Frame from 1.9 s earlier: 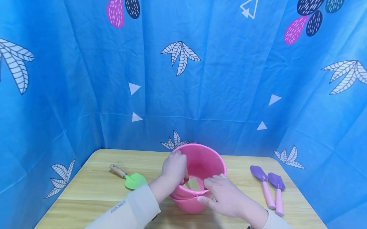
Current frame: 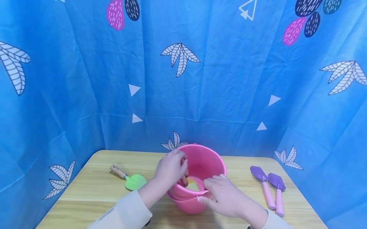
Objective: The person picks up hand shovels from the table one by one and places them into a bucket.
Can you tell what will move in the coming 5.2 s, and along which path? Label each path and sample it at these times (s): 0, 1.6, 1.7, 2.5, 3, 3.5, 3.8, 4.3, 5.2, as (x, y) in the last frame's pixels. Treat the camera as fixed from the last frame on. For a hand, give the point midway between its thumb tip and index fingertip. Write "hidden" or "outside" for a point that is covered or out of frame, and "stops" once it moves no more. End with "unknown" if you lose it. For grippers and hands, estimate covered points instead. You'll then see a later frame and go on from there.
left hand: (185, 162) (132, 154) (129, 154) (119, 157) (113, 160) (113, 164) (111, 166) (113, 171) (115, 169)

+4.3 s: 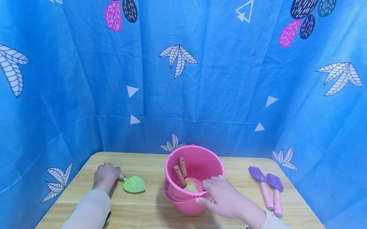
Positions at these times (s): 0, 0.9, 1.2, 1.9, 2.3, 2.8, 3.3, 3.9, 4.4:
green shovel with wooden handle: (126, 179) (126, 179) (126, 178) (129, 177) (130, 175) (135, 173) (139, 173) (144, 173) (146, 173)
left hand: (111, 173) (113, 171) (113, 168) (115, 163) (118, 160) (125, 155) (133, 154) (139, 157) (141, 158)

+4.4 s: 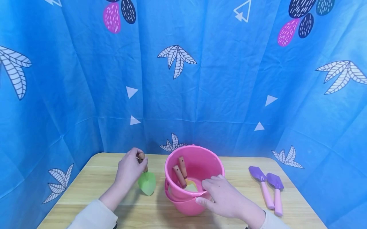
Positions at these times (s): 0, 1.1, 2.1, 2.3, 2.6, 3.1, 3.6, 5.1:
green shovel with wooden handle: (146, 173) (149, 163) (151, 152) (152, 148) (154, 145) (161, 137) (171, 140) (185, 167)
left hand: (141, 159) (145, 148) (148, 136) (149, 132) (151, 127) (157, 118) (169, 122) (184, 151)

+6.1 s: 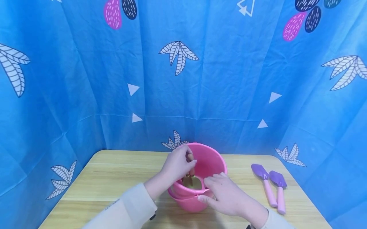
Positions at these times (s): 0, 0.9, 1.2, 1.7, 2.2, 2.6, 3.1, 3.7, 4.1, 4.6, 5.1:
green shovel with wooden handle: (190, 176) (191, 180) (191, 178) (191, 177) (192, 178) (199, 176) stops
left hand: (192, 162) (193, 168) (193, 166) (193, 167) (191, 165) (192, 160) (192, 159) (191, 154) (189, 162) (188, 173) (188, 184)

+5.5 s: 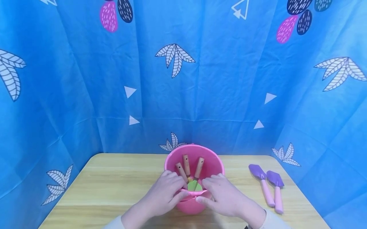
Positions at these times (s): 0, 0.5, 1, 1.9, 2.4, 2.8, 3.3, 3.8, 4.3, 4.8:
right hand: (196, 197) (195, 196) (195, 196) (195, 194) (199, 191) (203, 188) (207, 188) (211, 187) (216, 183) (224, 185)

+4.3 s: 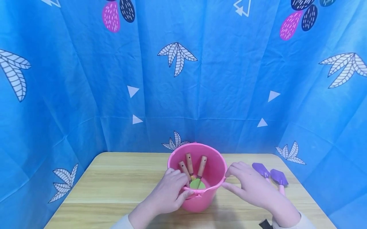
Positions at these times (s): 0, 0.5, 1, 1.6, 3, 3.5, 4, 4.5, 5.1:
right hand: (219, 182) (227, 184) (234, 183) (242, 183) (254, 183) (257, 185) (260, 184) (261, 183) (264, 183)

